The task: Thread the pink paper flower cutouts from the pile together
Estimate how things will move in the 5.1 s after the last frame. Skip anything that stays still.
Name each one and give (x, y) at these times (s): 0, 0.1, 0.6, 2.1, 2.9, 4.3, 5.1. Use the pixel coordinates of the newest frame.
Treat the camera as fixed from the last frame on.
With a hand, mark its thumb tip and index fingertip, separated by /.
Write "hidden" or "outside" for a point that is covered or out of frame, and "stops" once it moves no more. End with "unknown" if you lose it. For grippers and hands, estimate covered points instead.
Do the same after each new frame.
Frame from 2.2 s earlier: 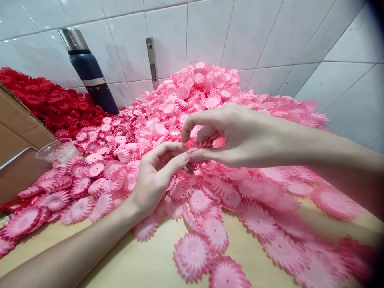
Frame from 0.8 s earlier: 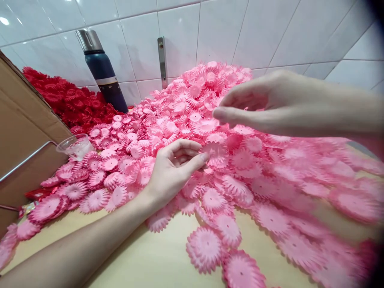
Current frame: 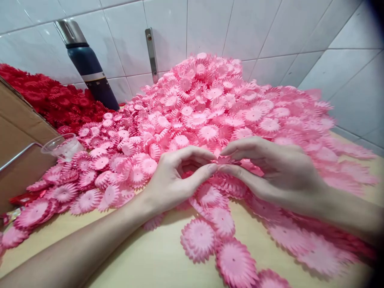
bunch of pink paper flower cutouts: (251, 166) (251, 167) (258, 170) hidden hidden (263, 174) (265, 169)
left hand: (220, 169)/(220, 161) (221, 169)/(221, 161) (229, 176)/(227, 160) (216, 164)/(210, 153) (229, 177)/(224, 161) (235, 187)/(231, 168) (230, 177)/(226, 162)
right hand: (225, 166)/(220, 157) (225, 166)/(219, 160) (230, 165)/(221, 169) (259, 115)/(262, 105) (230, 170)/(232, 152) (228, 173)/(228, 169) (230, 169)/(223, 174)

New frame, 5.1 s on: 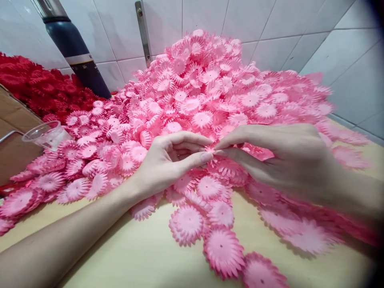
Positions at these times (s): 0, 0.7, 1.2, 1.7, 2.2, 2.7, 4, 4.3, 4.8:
pink paper flower cutout stack: (216, 150) (226, 145) (218, 144) (225, 146) (219, 151) (215, 155) (225, 158) (216, 155) (221, 148)
bunch of pink paper flower cutouts: (257, 151) (239, 117) hidden hidden hidden (248, 155) (243, 119) (267, 97) (262, 118)
left hand: (220, 161)/(217, 146) (222, 158)/(212, 144) (212, 151)/(206, 141) (221, 163)/(221, 149) (221, 169)/(222, 155) (218, 159)/(208, 150) (225, 164)/(206, 150) (216, 158)/(205, 147) (215, 160)/(209, 143)
right hand: (220, 154)/(214, 158) (250, 107)/(244, 118) (231, 135)/(226, 117) (223, 158)/(226, 138) (219, 156)/(232, 150) (215, 163)/(216, 161) (251, 106)/(249, 116) (261, 93)/(272, 91) (215, 156)/(214, 140)

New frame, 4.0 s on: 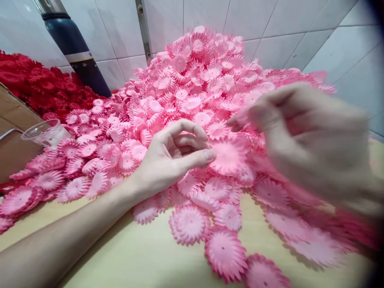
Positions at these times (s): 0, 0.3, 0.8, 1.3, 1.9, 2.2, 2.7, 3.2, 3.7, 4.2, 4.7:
pink paper flower cutout stack: (227, 157) (218, 153) (223, 147) (228, 142) (221, 151) (220, 150) (223, 144) (222, 145) (225, 141) (223, 146) (225, 147)
bunch of pink paper flower cutouts: (246, 116) (271, 94) (266, 115) (259, 142) (258, 150) (257, 151) hidden hidden hidden hidden hidden
left hand: (227, 163)/(208, 148) (218, 156)/(207, 145) (217, 158)/(210, 142) (219, 160)/(217, 145) (223, 164)/(221, 149) (225, 162)/(217, 149) (226, 154)/(211, 141) (215, 149)/(215, 141) (222, 151)/(221, 148) (227, 164)/(220, 150) (229, 164)/(219, 150)
right hand: (254, 103)/(253, 114) (264, 89)/(276, 88) (217, 155)/(216, 138) (225, 152)/(229, 140) (222, 147)/(224, 152) (225, 152)/(225, 156) (235, 129)/(237, 133) unknown

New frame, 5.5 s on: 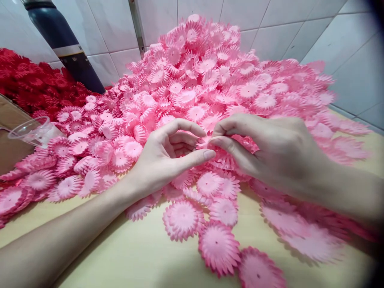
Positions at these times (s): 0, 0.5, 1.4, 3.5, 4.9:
pink paper flower cutout stack: (209, 142) (210, 146) (212, 144) (209, 144) (222, 140)
left hand: (217, 161)/(207, 140) (221, 166)/(212, 141) (226, 161)/(207, 140) (216, 153)/(207, 137) (223, 152)/(221, 139)

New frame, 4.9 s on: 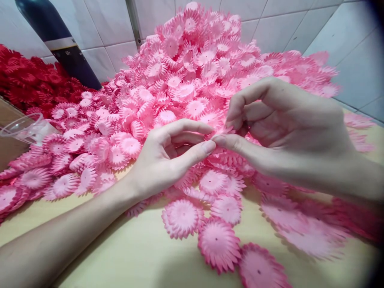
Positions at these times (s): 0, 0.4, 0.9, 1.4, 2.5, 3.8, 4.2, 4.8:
pink paper flower cutout stack: (221, 134) (220, 139) (210, 132) (214, 138) (215, 147) (211, 135) (212, 133) (210, 137)
left hand: (222, 147)/(220, 135) (223, 155)/(222, 135) (211, 137)/(204, 126) (217, 147)/(216, 133) (219, 157)/(214, 159) (208, 137)/(203, 144) (217, 146)/(209, 143) (212, 143)/(204, 143)
right hand: (218, 142)/(233, 127) (218, 144)/(234, 140) (213, 144)/(208, 133) (217, 150)/(222, 145) (211, 159)/(216, 148) (213, 150)/(215, 123) (212, 149)/(220, 129) (210, 153)/(218, 126)

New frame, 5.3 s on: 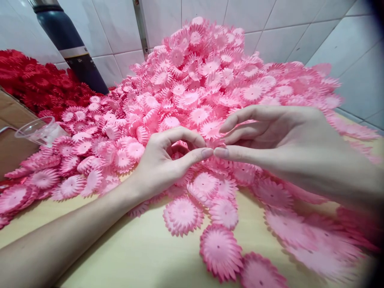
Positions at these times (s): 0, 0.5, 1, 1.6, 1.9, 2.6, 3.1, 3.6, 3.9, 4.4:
pink paper flower cutout stack: (215, 146) (220, 150) (213, 144) (214, 140) (215, 150) (218, 152) (218, 150) (172, 107) (185, 122) (213, 134)
left hand: (217, 155)/(210, 152) (218, 155)/(212, 153) (213, 146)/(209, 150) (212, 149)/(203, 141) (214, 159)/(209, 148) (222, 167)/(219, 150) (220, 160)/(215, 157) (188, 115)/(175, 117) (187, 128)/(175, 127) (208, 142)/(202, 134)
right hand: (216, 158)/(218, 138) (221, 159)/(240, 140) (218, 160)/(221, 144) (217, 151)/(223, 139) (213, 166)/(218, 139) (215, 158)/(229, 148) (214, 158)/(231, 145) (242, 107)/(256, 113) (231, 127)/(239, 113) (218, 148)/(245, 130)

